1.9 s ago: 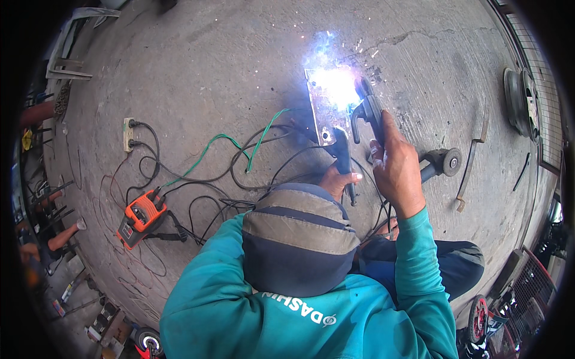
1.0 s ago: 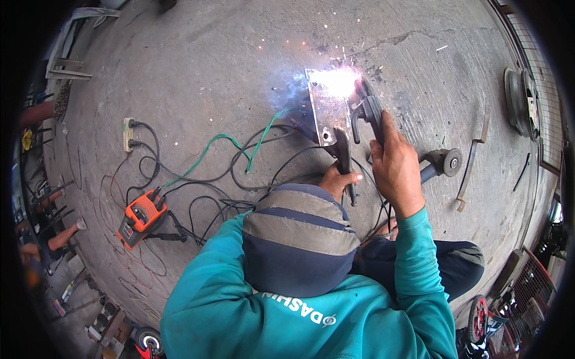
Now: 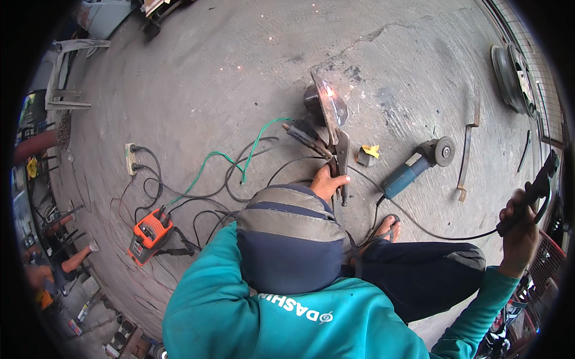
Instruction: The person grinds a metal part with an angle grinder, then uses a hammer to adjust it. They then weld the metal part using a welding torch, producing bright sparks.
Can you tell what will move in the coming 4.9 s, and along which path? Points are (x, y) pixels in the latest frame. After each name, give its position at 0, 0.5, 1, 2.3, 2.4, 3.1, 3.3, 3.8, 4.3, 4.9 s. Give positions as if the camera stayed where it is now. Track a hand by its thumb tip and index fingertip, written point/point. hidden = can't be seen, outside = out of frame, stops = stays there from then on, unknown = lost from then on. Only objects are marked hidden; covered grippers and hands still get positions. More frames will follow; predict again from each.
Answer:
black welding electrode holder: (532, 193) (482, 211) (460, 197) (486, 198) (489, 193) (326, 152) (314, 151) (229, 101) (265, 120) (274, 169)
metal plate part clamped in locking pliers: (332, 126) (337, 127) (339, 116) (339, 116) (339, 116) (339, 116) (339, 116) (339, 116) (339, 116) (312, 118)
left hand: (347, 177)/(346, 169) (340, 175)/(339, 168) (340, 171)/(338, 167) (131, 180)/(112, 198) (130, 198)/(114, 216) (139, 253)/(144, 257) (137, 253)/(144, 255) (123, 219)/(116, 216) (263, 158)/(269, 145) (285, 203)/(285, 184)
right hand: (532, 208)/(523, 181) (501, 212)/(479, 200) (477, 200)/(454, 194) (503, 192)/(480, 190) (503, 185)/(479, 183) (333, 146)/(331, 163) (318, 136)/(313, 160) (213, 85)/(234, 104) (346, 143)/(358, 142) (311, 175)/(322, 176)

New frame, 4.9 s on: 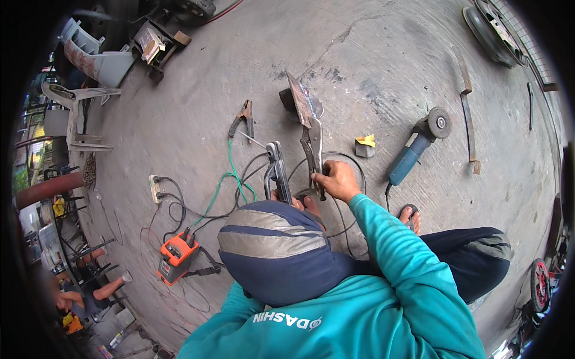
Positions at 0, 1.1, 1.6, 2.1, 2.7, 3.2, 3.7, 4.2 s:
black welding electrode holder: (279, 174) (196, 168) (201, 165) stops
metal plate part clamped in locking pliers: (308, 124) (338, 95) (320, 90) (294, 101) (312, 99) (330, 101) (342, 119) (352, 119)
bent flat metal strip: (465, 106) (465, 106) (468, 107) (465, 98) (468, 114) (480, 131) (521, 126) (515, 126)
left hand: (291, 201)/(290, 186) (190, 160)/(181, 165) (345, 128)/(323, 136) (296, 164)/(281, 150) (270, 156)/(260, 139) (319, 166)/(303, 150) (345, 167)/(327, 162) (357, 209)/(352, 182)
right hand: (316, 176)/(328, 176) (453, 3)/(451, 7) (466, 97)/(468, 100) (461, 103)/(464, 100) (458, 124)/(463, 123) (484, 137)/(485, 128) (524, 109)/(522, 119) (533, 111)/(526, 109)

